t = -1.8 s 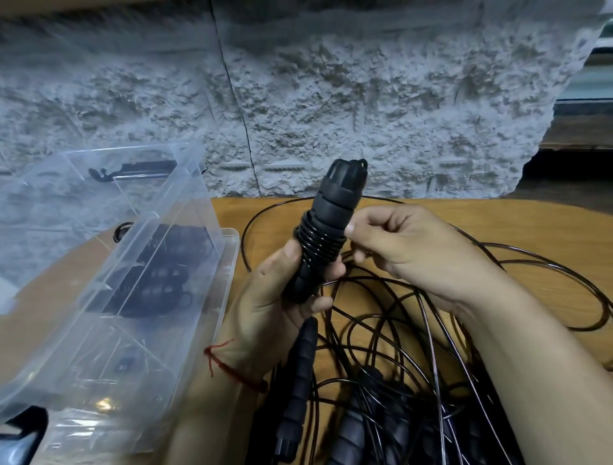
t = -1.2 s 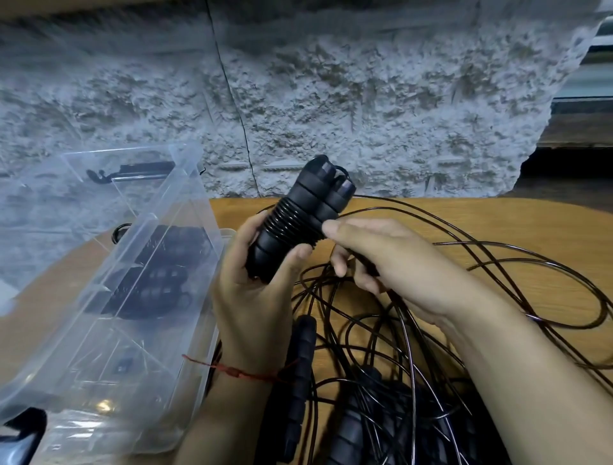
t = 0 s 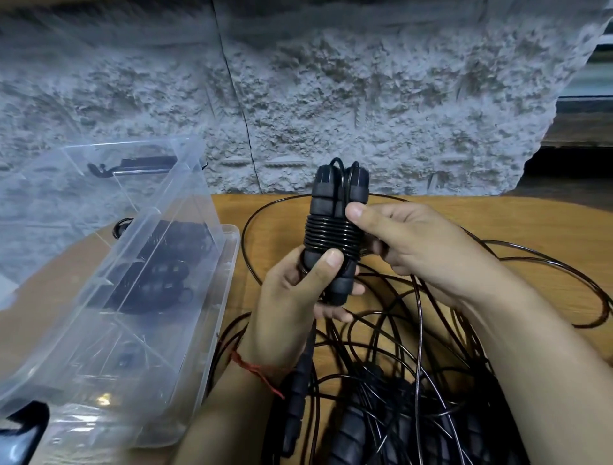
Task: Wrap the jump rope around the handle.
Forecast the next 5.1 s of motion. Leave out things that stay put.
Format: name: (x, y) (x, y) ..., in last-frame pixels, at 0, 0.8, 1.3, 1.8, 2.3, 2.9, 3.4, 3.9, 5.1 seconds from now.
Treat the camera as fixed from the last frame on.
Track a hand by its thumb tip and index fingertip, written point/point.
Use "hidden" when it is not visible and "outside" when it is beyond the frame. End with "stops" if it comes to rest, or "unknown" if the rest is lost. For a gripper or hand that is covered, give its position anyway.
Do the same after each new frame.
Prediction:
black jump rope with foam handles: (334, 230) (322, 232) (327, 242) (333, 239) (334, 224) (324, 218) (335, 219) (324, 271) (335, 247)
left hand: (335, 252)/(346, 251) (312, 256)/(289, 217) (283, 232)/(356, 260) (301, 234)/(349, 239) (296, 237)/(349, 240) (321, 251)/(289, 207) (266, 230)/(291, 223) (328, 249)/(347, 250) (309, 242)/(342, 243)
right hand: (352, 207)/(342, 239) (328, 209)/(349, 248) (335, 256)/(331, 252) (338, 249)/(329, 241) (348, 217)/(331, 214) (346, 229)/(346, 246) (352, 206)/(344, 224) (335, 265)/(335, 274) (355, 239)/(336, 236)

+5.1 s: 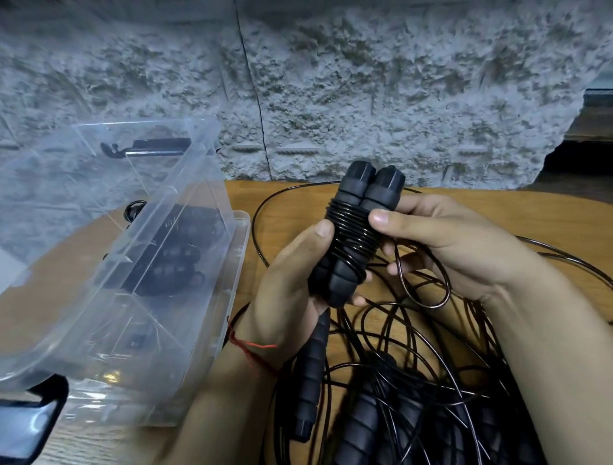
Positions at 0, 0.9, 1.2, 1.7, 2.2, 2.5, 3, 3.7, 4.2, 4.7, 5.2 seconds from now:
black jump rope with foam handles: (352, 233) (296, 208) (298, 212) (333, 217) (302, 387) outside outside outside outside outside outside
left hand: (327, 227)/(358, 229) (281, 218)/(306, 210) (276, 217)/(306, 206) (313, 203)/(316, 200) (308, 412)/(302, 351) outside/(351, 460) outside (314, 437)/outside (317, 464)/outside outside outside
right hand: (376, 225)/(354, 222) (324, 232)/(324, 200) (339, 223)/(336, 225) (349, 207)/(357, 203) (324, 336)/(375, 323) (379, 429)/(366, 429) outside outside/(349, 426) (362, 451)/(357, 418) outside outside

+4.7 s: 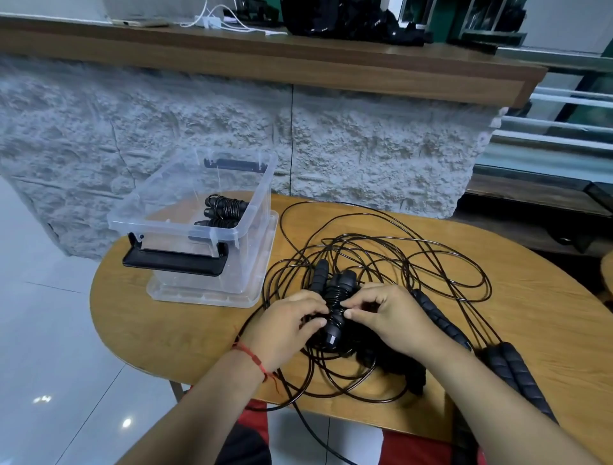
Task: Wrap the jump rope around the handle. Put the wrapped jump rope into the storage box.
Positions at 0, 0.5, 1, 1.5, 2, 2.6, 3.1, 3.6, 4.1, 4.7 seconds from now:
black jump rope with foam handles: (335, 309) (335, 322) (335, 317) (342, 325) (337, 319) (351, 300) (328, 281) (281, 223) (205, 163) (206, 227)
left hand: (323, 317)/(330, 309) (328, 313)/(335, 304) (330, 321)/(332, 318) (329, 316)/(331, 328) (314, 280)/(320, 288) (297, 270)/(322, 291) (311, 278)/(333, 287) (267, 233)/(267, 201) (198, 175)/(184, 144) (140, 207)/(146, 179)
right hand: (345, 312)/(340, 305) (342, 318)/(336, 316) (339, 319)/(335, 315) (330, 343)/(329, 309) (333, 334)/(340, 299) (340, 323)/(348, 289) (323, 287)/(316, 265) (283, 205)/(273, 178) (217, 165)/(232, 152) (197, 229)/(201, 218)

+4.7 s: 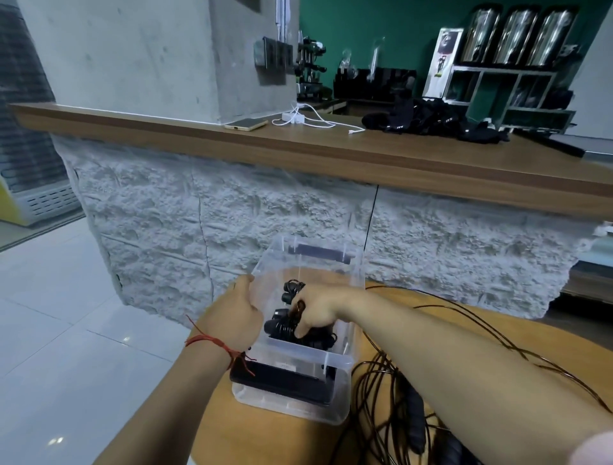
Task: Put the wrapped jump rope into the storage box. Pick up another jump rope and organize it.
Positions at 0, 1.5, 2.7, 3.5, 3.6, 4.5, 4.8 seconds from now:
black jump rope with foam handles: (302, 329) (291, 328) (327, 334) stops
left hand: (246, 308)/(251, 277) (246, 308)/(251, 277) (460, 413)/(441, 399) (480, 439)/(471, 450) (466, 424)/(461, 440) (432, 437)/(446, 431) (450, 434)/(439, 408)
right hand: (295, 334)/(294, 316) (303, 329)/(305, 327) (591, 412)/(584, 403) outside outside (533, 438)/(539, 451) (498, 430)/(503, 431)

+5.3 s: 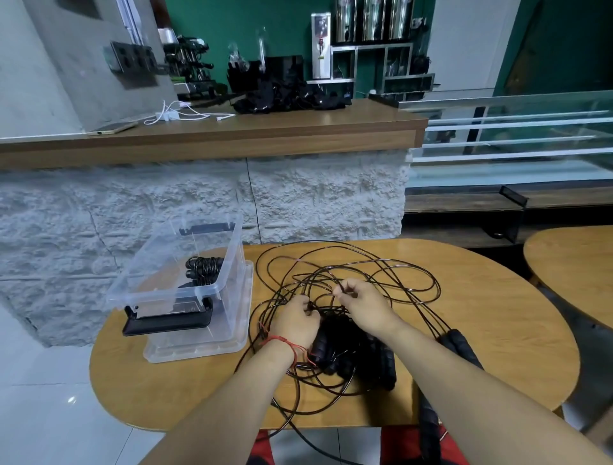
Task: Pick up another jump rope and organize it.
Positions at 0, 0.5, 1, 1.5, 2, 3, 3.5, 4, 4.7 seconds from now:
black jump rope with foam handles: (330, 312) (325, 274) (323, 256) (325, 233) (318, 218) (281, 181) (288, 204) (277, 205) (288, 187)
left hand: (314, 309)/(310, 297) (287, 266)/(289, 261) (274, 281)/(277, 287) (315, 243)/(324, 241) (318, 229)/(312, 222) (270, 95)/(271, 115) (279, 166)/(286, 176) (262, 141)/(274, 152) (250, 93)/(265, 99)
right hand: (337, 294)/(337, 301) (327, 232)/(322, 230) (330, 194)/(322, 188) (329, 149)/(322, 146) (317, 135)/(310, 132) (306, 213)/(303, 217) (308, 171)/(320, 188) (338, 193)/(341, 201) (311, 255)/(321, 258)

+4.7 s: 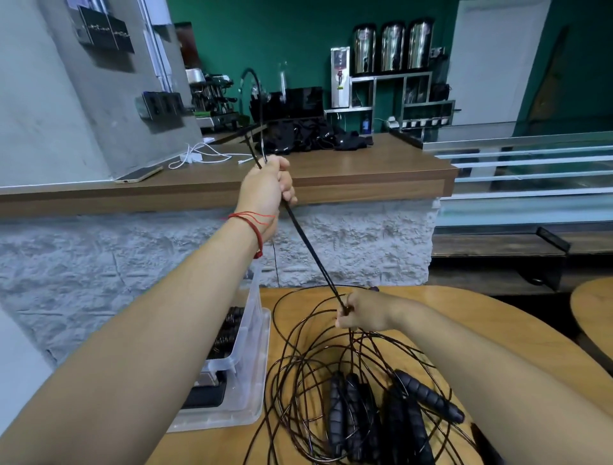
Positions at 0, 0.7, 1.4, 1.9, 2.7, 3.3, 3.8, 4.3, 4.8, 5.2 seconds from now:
black jump rope with foam handles: (308, 244) (355, 254) (326, 260) (315, 263) (304, 227) (318, 257) (329, 273) (324, 276) (305, 223) (295, 216)
left hand: (272, 160)/(288, 168) (324, 213)/(330, 225) (321, 208)/(330, 235) (316, 198)/(321, 223) (293, 129)/(300, 157) (312, 227)/(306, 233) (333, 257)/(334, 273) (320, 243)/(328, 259) (288, 159)/(297, 176) (282, 159)/(289, 177)
right hand: (333, 322)/(344, 326) (348, 213)/(354, 246) (339, 224)/(331, 226) (328, 280)/(325, 284) (327, 335)/(323, 337) (344, 216)/(337, 232) (353, 215)/(342, 211) (333, 301)/(340, 291) (346, 299)/(347, 296) (363, 301)/(357, 301)

